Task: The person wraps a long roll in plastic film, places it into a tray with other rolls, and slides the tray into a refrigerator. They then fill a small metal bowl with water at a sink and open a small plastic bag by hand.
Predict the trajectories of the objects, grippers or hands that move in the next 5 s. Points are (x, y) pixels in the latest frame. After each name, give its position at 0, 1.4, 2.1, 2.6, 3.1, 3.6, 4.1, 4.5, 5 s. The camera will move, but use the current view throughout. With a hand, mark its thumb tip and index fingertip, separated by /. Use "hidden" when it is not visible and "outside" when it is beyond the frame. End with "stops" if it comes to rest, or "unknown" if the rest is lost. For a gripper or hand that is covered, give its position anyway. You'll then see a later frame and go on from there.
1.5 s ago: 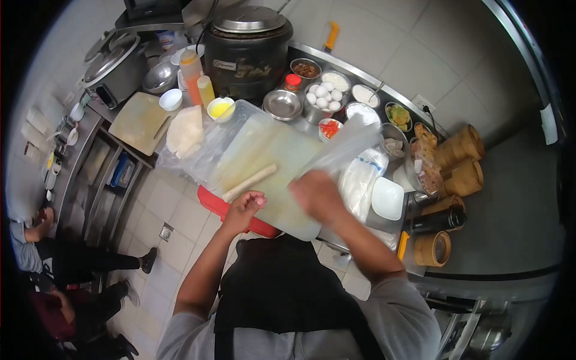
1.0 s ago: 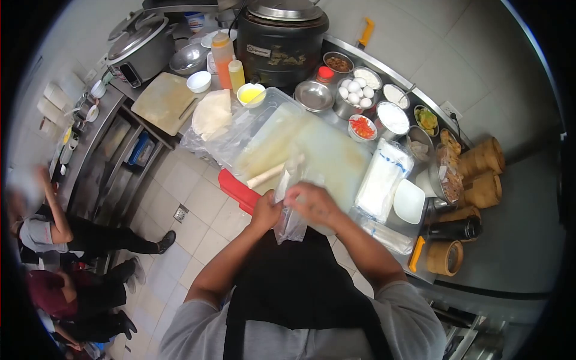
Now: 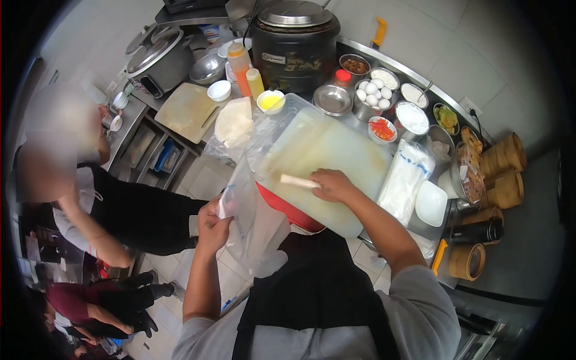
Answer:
long pale spring roll: (311, 184) (401, 190) (417, 208) (405, 201) (399, 200) (406, 208) (372, 181) (368, 170) (367, 171)
clear plastic bag: (254, 220) (337, 200) (333, 192) (332, 203) (329, 203) (333, 198) (299, 199) (284, 140) (308, 169)
left hand: (231, 210)/(235, 202) (307, 157)/(310, 164) (328, 227)/(336, 216) (311, 240)/(315, 231) (309, 162)/(307, 148) (318, 158)/(317, 154) (273, 153)/(272, 154) (248, 140)/(245, 139) (338, 187)/(331, 186)
right hand: (318, 188)/(316, 181) (396, 195)/(397, 188) (412, 210)/(414, 206) (400, 202)/(402, 199) (395, 202)/(397, 198) (403, 209)/(404, 205) (369, 178)/(372, 179) (365, 169)/(372, 164) (338, 177)/(345, 171)

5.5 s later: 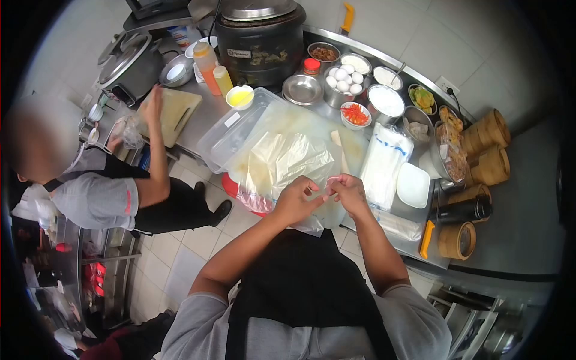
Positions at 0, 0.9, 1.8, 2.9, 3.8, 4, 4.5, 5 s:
clear plastic bag: (286, 173) (287, 176) (278, 176) (273, 178) (272, 179) (274, 180) (283, 183) (292, 203)
left hand: (324, 198)/(316, 190) (323, 196)/(316, 186) (306, 188)/(306, 188) (304, 189)/(303, 185) (304, 191)/(301, 185) (305, 191)/(301, 186) (275, 172)/(275, 171) (284, 170)/(282, 173)
right hand: (331, 179)/(329, 180) (319, 177)/(324, 186) (312, 182)/(313, 187) (310, 180)/(313, 185) (304, 178)/(307, 183) (304, 178)/(307, 182) (312, 181)/(320, 185) (337, 154)/(350, 150)

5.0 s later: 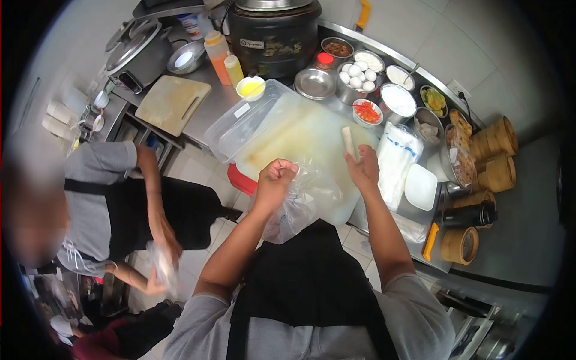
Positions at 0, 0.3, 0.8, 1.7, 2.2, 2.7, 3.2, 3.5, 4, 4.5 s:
long pale spring roll: (352, 156) (350, 154) (372, 193) (345, 168) hidden hidden hidden (314, 171) (340, 184) (311, 170)
clear plastic bag: (301, 198) (300, 193) (316, 178) (347, 144) (322, 171) (292, 165) (294, 161) (322, 160) (361, 175) (324, 171)
left hand: (296, 165)/(293, 167) (301, 160)/(299, 162) (329, 152)/(327, 152) (395, 193)/(394, 172) (368, 177)/(361, 170) (357, 184)/(352, 179) (384, 184)/(380, 181) (402, 209)/(398, 204) (363, 135)/(354, 103) (388, 201)/(386, 199)
right hand: (349, 151)/(361, 147) (347, 153)/(355, 147) (368, 187)/(358, 183) (338, 167)/(328, 150) (322, 170)/(312, 153) (313, 171)/(302, 155) (307, 169)/(296, 153) (302, 164)/(296, 154) (321, 148)/(315, 140) (302, 163)/(300, 163)

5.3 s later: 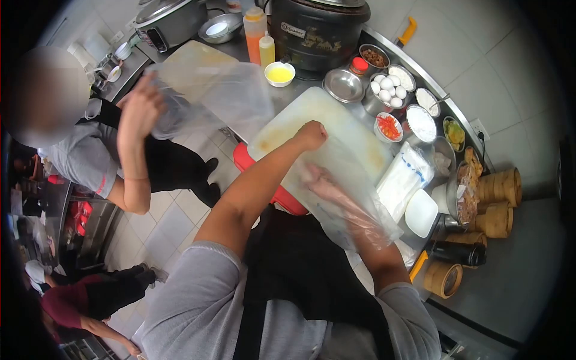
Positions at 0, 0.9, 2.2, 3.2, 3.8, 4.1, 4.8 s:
long pale spring roll: (322, 187) (318, 171) (321, 186) (301, 159) (314, 174) (308, 153) (312, 158)
clear plastic bag: (342, 193) (332, 172) (340, 172) (334, 154) (328, 170) (326, 179) (312, 188)
left hand: (325, 135)/(324, 134) (382, 215)/(372, 210) (332, 126)/(322, 108) (301, 114)/(300, 116) (275, 158)/(277, 148) (272, 174)/(285, 161) (267, 181)/(277, 174)
right hand: (301, 181)/(306, 160) (301, 159)/(305, 145) (325, 180)/(323, 166) (373, 177)/(375, 177) (370, 212)/(379, 214) (379, 228)/(388, 214) (328, 230)/(334, 204)

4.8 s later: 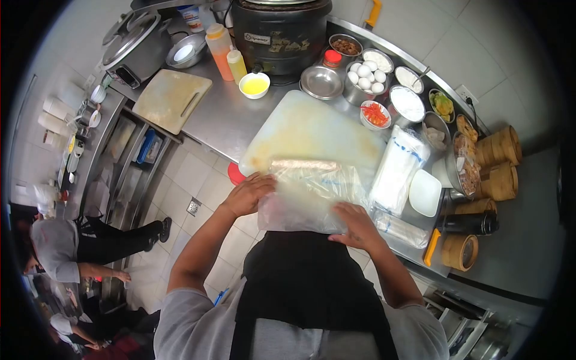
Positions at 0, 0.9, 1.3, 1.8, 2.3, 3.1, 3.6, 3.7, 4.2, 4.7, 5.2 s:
long pale spring roll: (304, 165) (299, 176) (301, 164) (301, 163) (299, 161) (303, 162) (306, 163) (306, 163) (308, 170) stops
clear plastic bag: (311, 195) (326, 176) (320, 160) (319, 135) (309, 133) (311, 135) (309, 135) (309, 136) (311, 171) (315, 197) (313, 193)
left hand: (264, 197)/(273, 188) (271, 171)/(277, 161) (272, 154)/(270, 160) (270, 135)/(274, 142) (268, 133)/(269, 136) (272, 132)/(267, 127) (290, 165)/(291, 157) (289, 166)/(290, 159) (284, 174)/(281, 165) (282, 173)/(280, 166) (266, 170)/(272, 159)
right hand: (334, 233)/(336, 206) (380, 211)/(393, 173) (356, 176)/(358, 158) (354, 141)/(362, 150) (328, 149)/(337, 137) (330, 166)/(329, 156) (327, 167)/(327, 158) (328, 167)/(328, 157) (340, 179)/(340, 167) (340, 177)/(340, 167) (356, 179)/(356, 170)

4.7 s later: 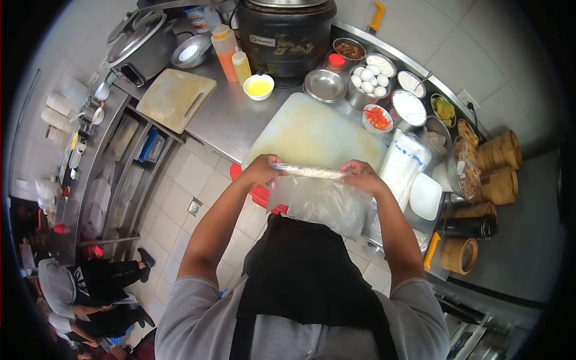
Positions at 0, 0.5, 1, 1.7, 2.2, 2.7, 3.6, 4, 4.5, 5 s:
long pale spring roll: (309, 171) (310, 171) (308, 169) (304, 165) (297, 167) (297, 173) (291, 180) (291, 174) (293, 175) (292, 184)
clear plastic bag: (317, 198) (315, 195) (310, 194) (306, 190) (299, 187) (299, 189) (292, 191) (289, 181) (293, 177) (292, 184)
left hand: (285, 174)/(283, 167) (268, 171)/(275, 160) (286, 168)/(291, 156) (280, 162)/(288, 155) (271, 163)/(278, 156) (271, 167)/(278, 159) (269, 171)/(275, 162) (266, 163)/(273, 157) (271, 165)/(272, 159) (280, 180)/(283, 170)
right hand: (342, 179)/(342, 169) (357, 181)/(358, 173) (331, 173)/(332, 162) (328, 173)/(327, 165) (322, 180)/(324, 174) (322, 183)/(326, 174) (308, 195)/(314, 188) (312, 185)/(314, 178) (315, 184)/(319, 178) (311, 196)/(312, 190)

